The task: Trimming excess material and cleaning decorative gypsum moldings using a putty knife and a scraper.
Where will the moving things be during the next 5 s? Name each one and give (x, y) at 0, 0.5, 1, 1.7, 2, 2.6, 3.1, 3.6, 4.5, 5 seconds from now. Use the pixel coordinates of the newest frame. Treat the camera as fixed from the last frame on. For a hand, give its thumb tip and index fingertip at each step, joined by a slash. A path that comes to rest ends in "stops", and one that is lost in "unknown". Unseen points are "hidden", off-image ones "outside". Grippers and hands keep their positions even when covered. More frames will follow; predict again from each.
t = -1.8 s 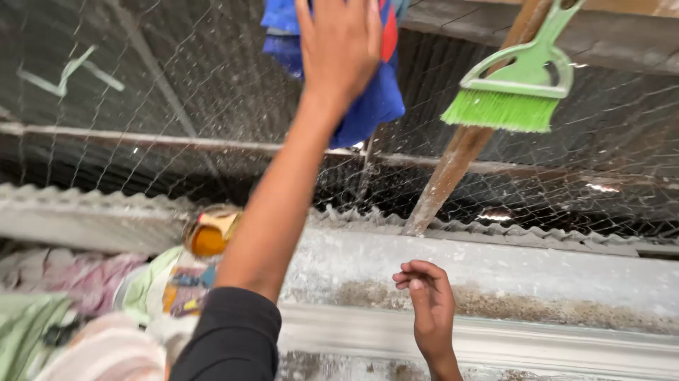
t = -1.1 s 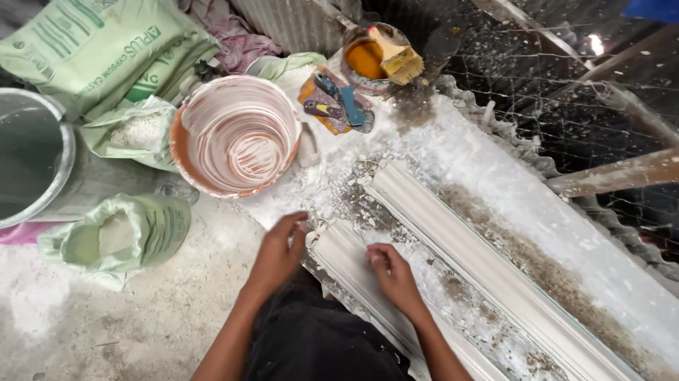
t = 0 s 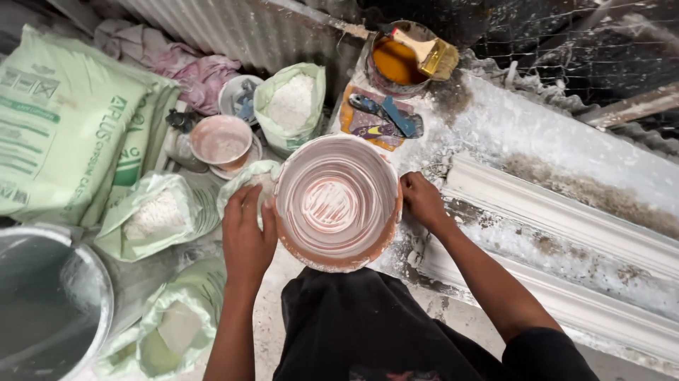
plaster-coated orange bucket: (337, 202) (331, 196) (341, 202) (345, 207) (339, 206) (246, 136) (270, 48) (345, 116) stops
flat white scraper: hidden hidden hidden (359, 205) (322, 201) (261, 165) (280, 84) (292, 106) stops
putty knife with purple and yellow handle: (379, 131) (379, 131) (379, 131) (379, 131) (379, 131) (379, 131) (379, 131) (379, 131) (352, 212) (309, 217)
left hand: (265, 207)/(256, 188) (265, 199)/(261, 187) (271, 206)/(269, 207) (300, 240)/(300, 245) (302, 241)/(296, 246) (223, 197)/(221, 197) (268, 100)/(261, 97) (329, 115)/(330, 102) (330, 243)/(334, 243) (320, 239)/(309, 217)
right hand: (402, 197)/(396, 189) (394, 208)/(389, 196) (402, 192)/(400, 187) (380, 221)/(383, 218) (330, 220)/(331, 216) (382, 192)/(384, 178) (337, 230)/(341, 207) (328, 220)/(336, 230) (352, 239)/(347, 245) (321, 235)/(337, 246)

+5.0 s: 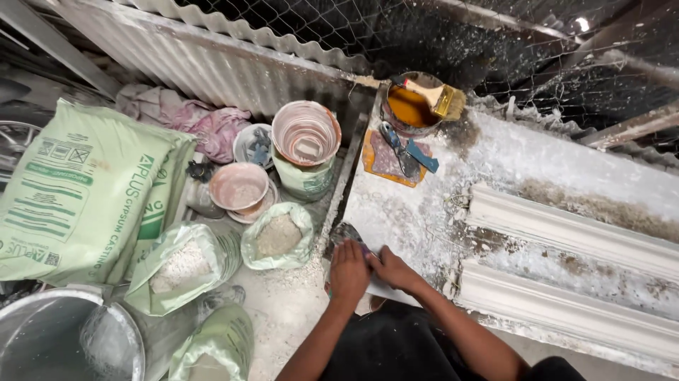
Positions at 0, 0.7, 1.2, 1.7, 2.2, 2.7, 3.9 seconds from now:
putty knife with purple and yellow handle: (351, 240) (328, 230) (356, 238) (446, 243) (428, 238) (434, 236) (293, 223)
left hand: (365, 258)/(352, 240) (356, 233)/(338, 223) (394, 245)/(387, 244) (462, 251)/(444, 237) (435, 244)/(434, 240) (462, 245)/(447, 234) (325, 234)/(310, 227)
right hand: (366, 254)/(379, 263) (419, 294)/(412, 261) (493, 260)/(481, 249) (490, 255)/(477, 237) (462, 242)/(451, 234) (478, 245)/(465, 233) (467, 258)/(456, 247)

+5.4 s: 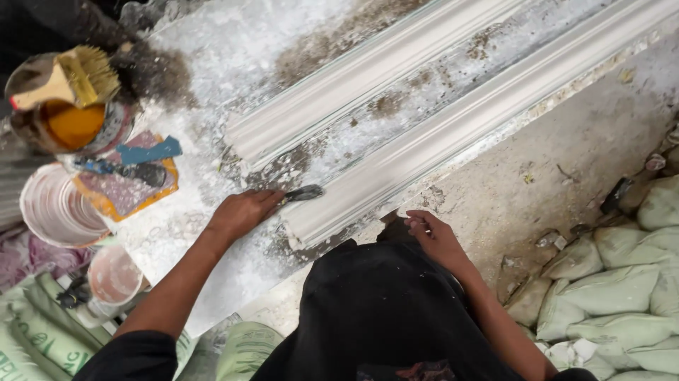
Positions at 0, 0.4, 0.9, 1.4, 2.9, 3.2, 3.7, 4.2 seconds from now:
putty knife with purple and yellow handle: (296, 195) (435, 99) (571, 4) outside outside outside outside outside
left hand: (277, 208)/(283, 192) (420, 106)/(421, 97) (555, 12)/(556, 3) outside outside outside outside outside
right hand: (412, 226)/(408, 214) (496, 173)/(489, 164) (598, 99)/(594, 91) (639, 54)/(632, 52) outside outside outside outside

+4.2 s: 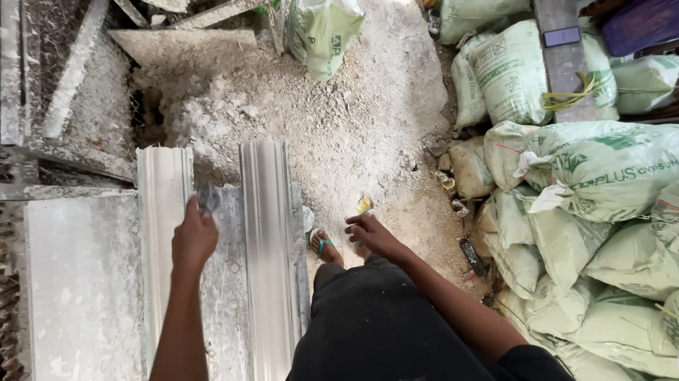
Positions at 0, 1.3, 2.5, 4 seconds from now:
putty knife with purple and yellow handle: (207, 203) (298, 191) (262, 153) (200, 152)
left hand: (204, 217)/(197, 203) (298, 229)/(290, 217) (289, 209)/(261, 218) (227, 219)/(214, 236)
right hand: (352, 228)/(346, 222) (322, 201)/(307, 190) (271, 154)/(266, 150) (208, 154)/(203, 150)

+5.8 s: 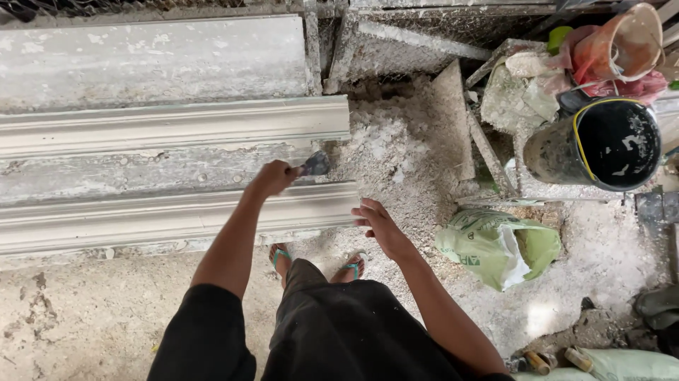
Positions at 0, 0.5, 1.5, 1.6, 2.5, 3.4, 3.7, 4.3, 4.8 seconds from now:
putty knife with purple and yellow handle: (307, 167) (240, 195) outside outside outside outside outside outside outside
left hand: (301, 168)/(294, 179) (225, 220)/(224, 223) outside outside outside outside outside outside outside
right hand: (366, 208)/(363, 200) (332, 244)/(325, 244) outside outside outside outside outside outside outside

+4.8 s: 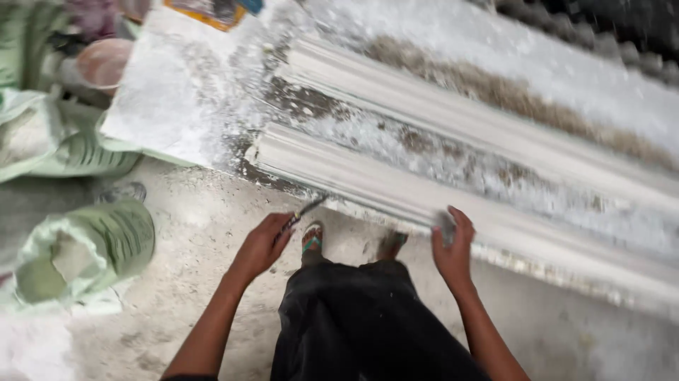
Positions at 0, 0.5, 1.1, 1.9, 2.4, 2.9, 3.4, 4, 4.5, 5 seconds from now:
putty knife with purple and yellow handle: (301, 213) (349, 220) (446, 272) (594, 320) (662, 342) outside outside outside outside outside
left hand: (290, 231)/(292, 215) (324, 233)/(336, 226) (422, 285)/(432, 281) (574, 331)/(578, 323) (647, 352)/(652, 346) outside outside outside outside outside
right hand: (441, 231)/(456, 212) (438, 326)/(456, 320) outside outside outside outside outside outside outside outside

